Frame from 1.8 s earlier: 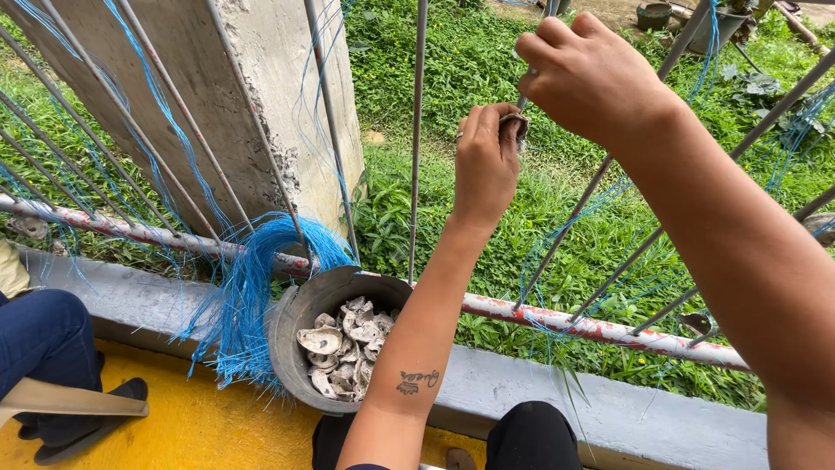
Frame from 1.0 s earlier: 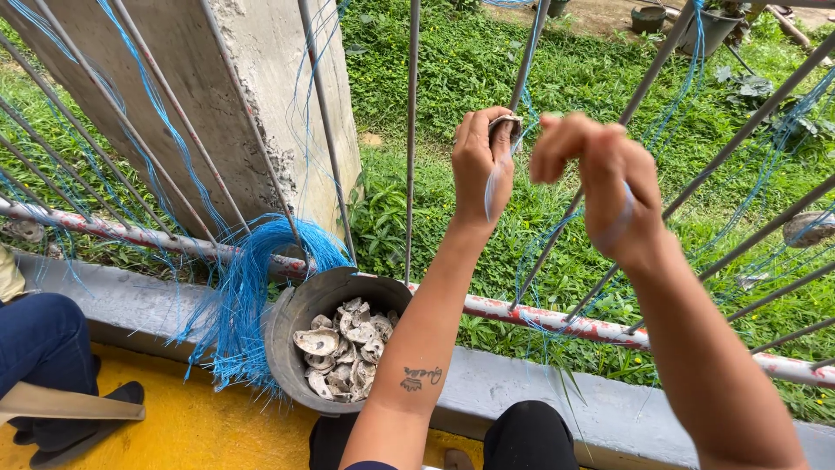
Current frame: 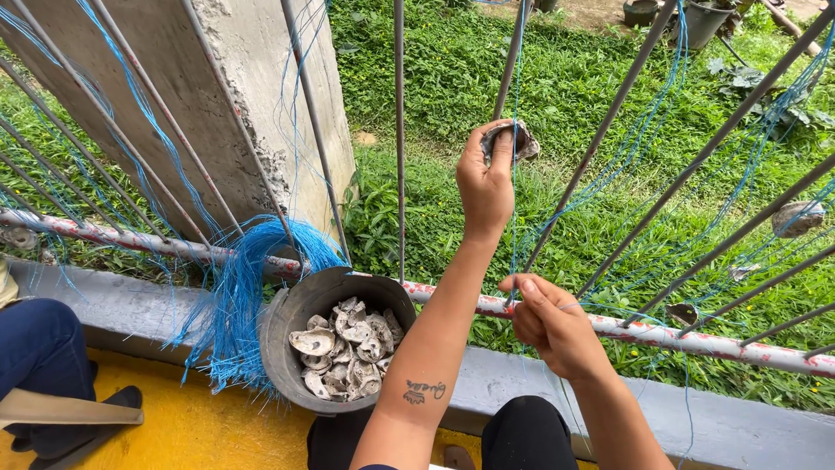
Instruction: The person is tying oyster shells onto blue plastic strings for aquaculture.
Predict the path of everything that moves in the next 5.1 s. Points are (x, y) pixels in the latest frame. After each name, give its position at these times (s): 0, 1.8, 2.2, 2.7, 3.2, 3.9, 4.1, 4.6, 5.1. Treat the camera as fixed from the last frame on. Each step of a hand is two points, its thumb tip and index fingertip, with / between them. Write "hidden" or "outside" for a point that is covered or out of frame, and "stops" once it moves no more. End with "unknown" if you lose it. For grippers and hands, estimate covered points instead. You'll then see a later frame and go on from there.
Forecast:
dark gray oyster shell: (514, 141) (457, 126) stops
cupped beige oyster shell: hidden hidden hidden hidden hidden (371, 276) (391, 263) (455, 259) (451, 259)
blue plastic string: (514, 235) (530, 251) (524, 248) (513, 243) (528, 238) (525, 233) (525, 232) (498, 250) (502, 250)
left hand: (506, 132)/(514, 125) (487, 254)/(496, 247) (444, 345)/(451, 337) (379, 358)/(372, 354) (356, 312)/(352, 301) (370, 282)/(363, 280) (389, 276)/(382, 261) (448, 274)/(444, 240) (436, 265)/(447, 239)
right hand: (533, 283)/(503, 283) (818, 404)/(817, 419) (794, 420)/(766, 421) (729, 416)/(711, 395) (706, 407)/(696, 398) (695, 390)/(683, 386) (649, 371)/(641, 367) (529, 288)/(528, 284) (520, 247)/(520, 236)

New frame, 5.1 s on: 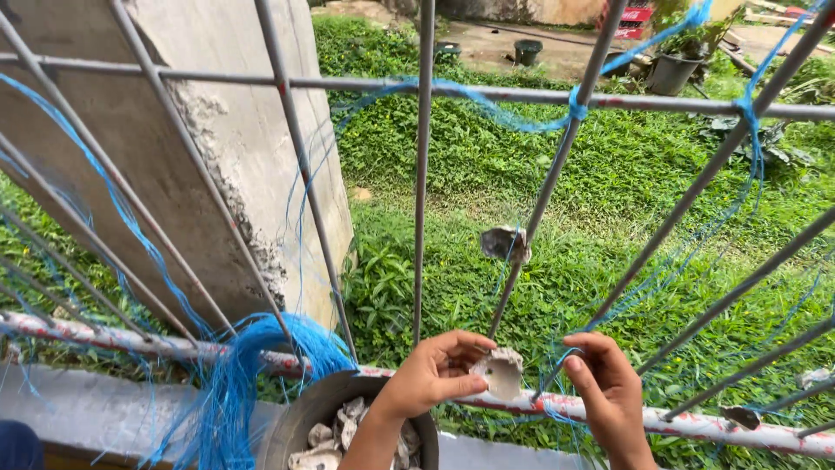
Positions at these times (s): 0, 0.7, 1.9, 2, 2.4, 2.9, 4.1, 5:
cupped beige oyster shell: (498, 373) (480, 403) (464, 388) (477, 390) (477, 384) (495, 430) (496, 435) (475, 381)
blue plastic string: (551, 358) (502, 286) (525, 372) (529, 405) (522, 411) (522, 413) (508, 400) (518, 411)
left hand: (483, 383)/(490, 347) (457, 411)/(475, 380) (432, 363)/(436, 356) (447, 371)/(446, 359) (449, 382)/(439, 362) (468, 414)/(435, 367) (498, 458)/(496, 438) (487, 383)/(474, 374)
right hand: (571, 355)/(570, 342) (512, 289)/(499, 287) (616, 461)/(603, 448) (577, 461)/(575, 450) (551, 445)/(557, 437) (510, 462)/(513, 457) (511, 443)/(502, 432) outside

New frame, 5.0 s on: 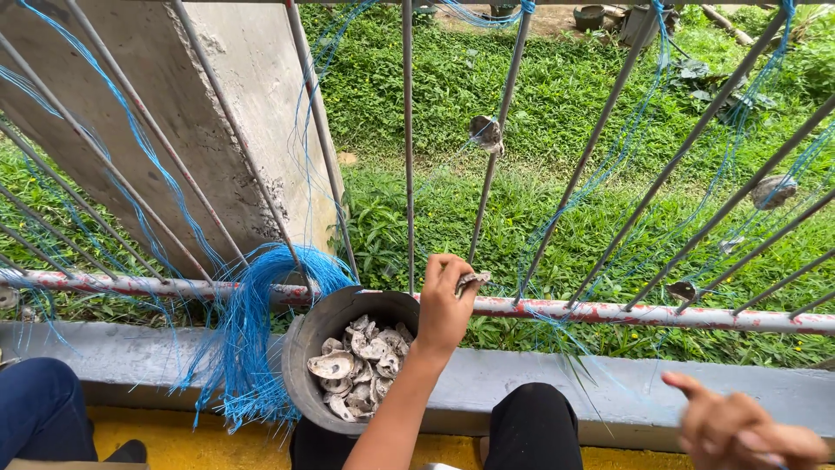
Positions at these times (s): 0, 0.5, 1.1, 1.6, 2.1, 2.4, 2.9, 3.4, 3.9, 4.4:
cupped beige oyster shell: (474, 281) (482, 251) (491, 259) (512, 344) (509, 345) (503, 354) (509, 302) (491, 246) (494, 247) (489, 253)
blue plastic string: (513, 300) (518, 289) (522, 279) (544, 317) (530, 306) (527, 301) (527, 256) (501, 222) (504, 231) (502, 232)
left hand: (485, 281)/(472, 274) (497, 253)/(482, 234) (506, 259)/(500, 247) (524, 346)/(520, 329) (519, 349)/(516, 333) (514, 355)/(512, 339) (523, 302)/(520, 285) (508, 247)/(501, 238) (507, 244)/(501, 236) (502, 251)/(496, 246)

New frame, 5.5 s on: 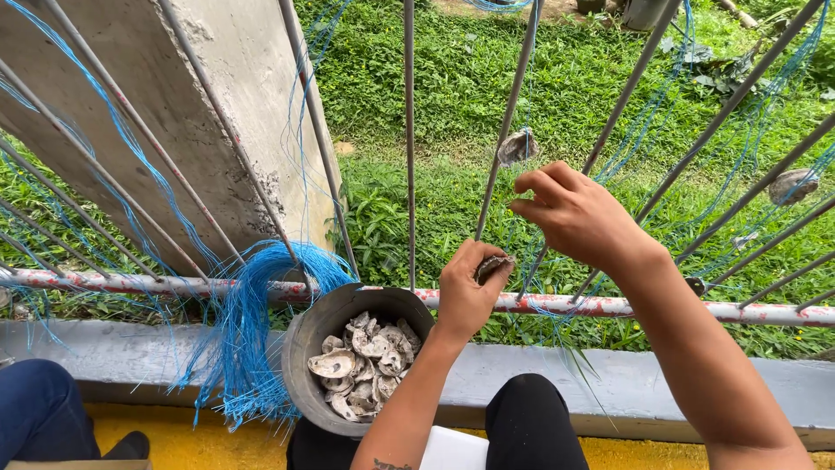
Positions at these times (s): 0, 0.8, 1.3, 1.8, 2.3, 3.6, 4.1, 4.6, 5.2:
cupped beige oyster shell: (494, 268) (494, 259) (526, 268) (533, 287) (516, 289) (501, 230) stops
white speckled oyster shell: hidden hidden hidden hidden hidden (385, 300) (429, 248) (458, 268) (465, 277)
blue plastic string: (513, 239) (506, 232) (521, 277) (522, 285) (528, 289) (572, 256) (526, 263) (542, 257) (521, 278)
left hand: (510, 265)/(502, 260) (510, 257)/(502, 253) (529, 261)/(521, 260) (538, 277)/(530, 273) (539, 284)/(529, 278) (378, 295)/(377, 285) (420, 255)/(413, 243) (448, 270)/(478, 256) (451, 272)/(482, 261)
right hand: (540, 216)/(513, 204) (532, 250)/(505, 226) (619, 411)/(584, 446) (622, 435)/outside (641, 428)/(599, 461) (785, 425)/(783, 416) (654, 359)/(637, 345) (586, 330)/(579, 319) (576, 328)/(572, 318)

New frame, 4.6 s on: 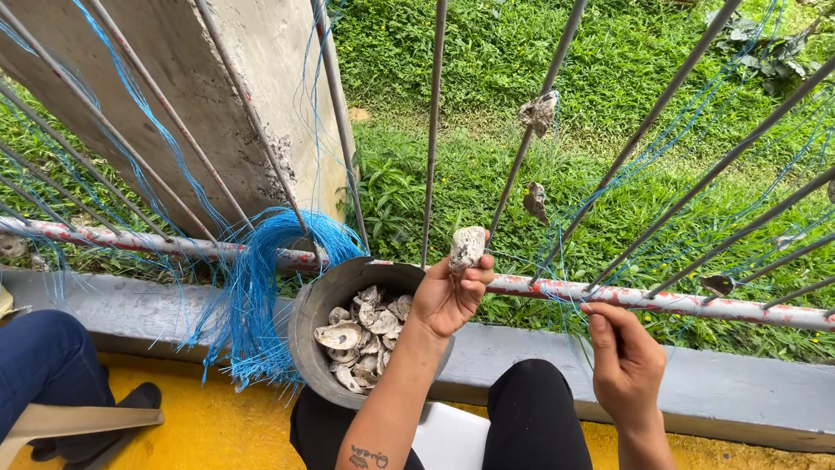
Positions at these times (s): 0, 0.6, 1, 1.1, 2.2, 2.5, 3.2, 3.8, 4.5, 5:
white speckled oyster shell: (467, 248) (473, 257) (473, 256) (473, 256) (500, 309) (512, 316) (506, 303) (504, 304) (503, 311) (503, 290)
blue plastic string: (556, 242) (532, 261) (546, 256) (549, 256) (530, 238) (529, 239) (510, 246) (526, 245) (534, 220) (560, 213)
left hand: (456, 249)/(489, 237) (459, 252)/(492, 242) (456, 249)/(489, 241) (457, 250)/(489, 241) (518, 321)/(530, 286) (526, 326)/(518, 305) (515, 302)/(504, 281) (514, 299)/(510, 292) (512, 312)/(510, 300) (509, 291)/(508, 279)
right hand: (596, 320)/(590, 308) (586, 317)/(583, 306) (584, 324)/(581, 315) (583, 325)/(580, 316) (507, 329)/(506, 305) (517, 335)/(523, 326) (574, 402)/(575, 397) (584, 394)/(587, 387) (537, 282)/(523, 265) (541, 285)/(542, 266)

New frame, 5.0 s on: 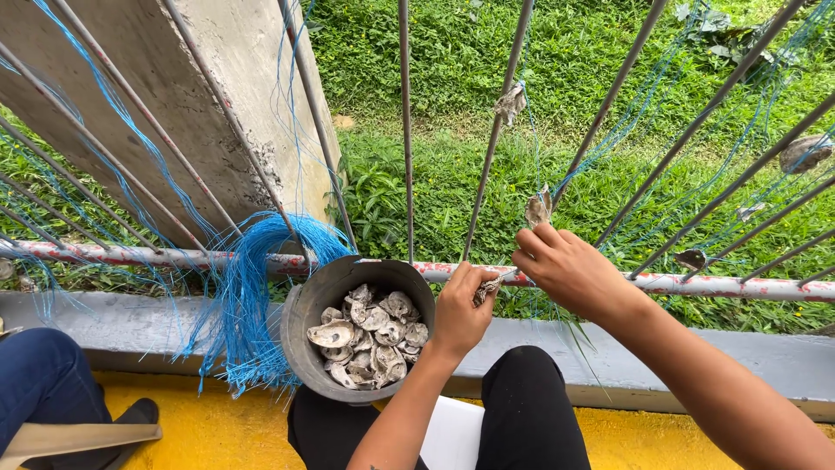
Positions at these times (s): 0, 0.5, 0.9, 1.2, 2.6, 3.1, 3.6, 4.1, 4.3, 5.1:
white speckled oyster shell: (488, 287) (491, 287) (496, 298) (504, 316) (515, 373) (509, 373) (494, 333) (512, 289) stops
blue plastic string: (539, 209) (533, 215) (517, 245) (516, 253) hidden hidden (505, 234) (516, 231) (511, 226) (512, 223)
left hand: (495, 288)/(493, 276) (496, 287)/(493, 275) (504, 296)/(502, 281) (507, 315)/(510, 300) (516, 359)/(518, 345) (509, 358)/(513, 347) (501, 347)/(492, 304) (379, 309)/(366, 293) (379, 320)/(367, 301) (400, 318)/(398, 300)
right hand: (525, 280)/(525, 261) (515, 285)/(499, 266) (539, 369)/(534, 385) (537, 442)/(535, 457) unknown

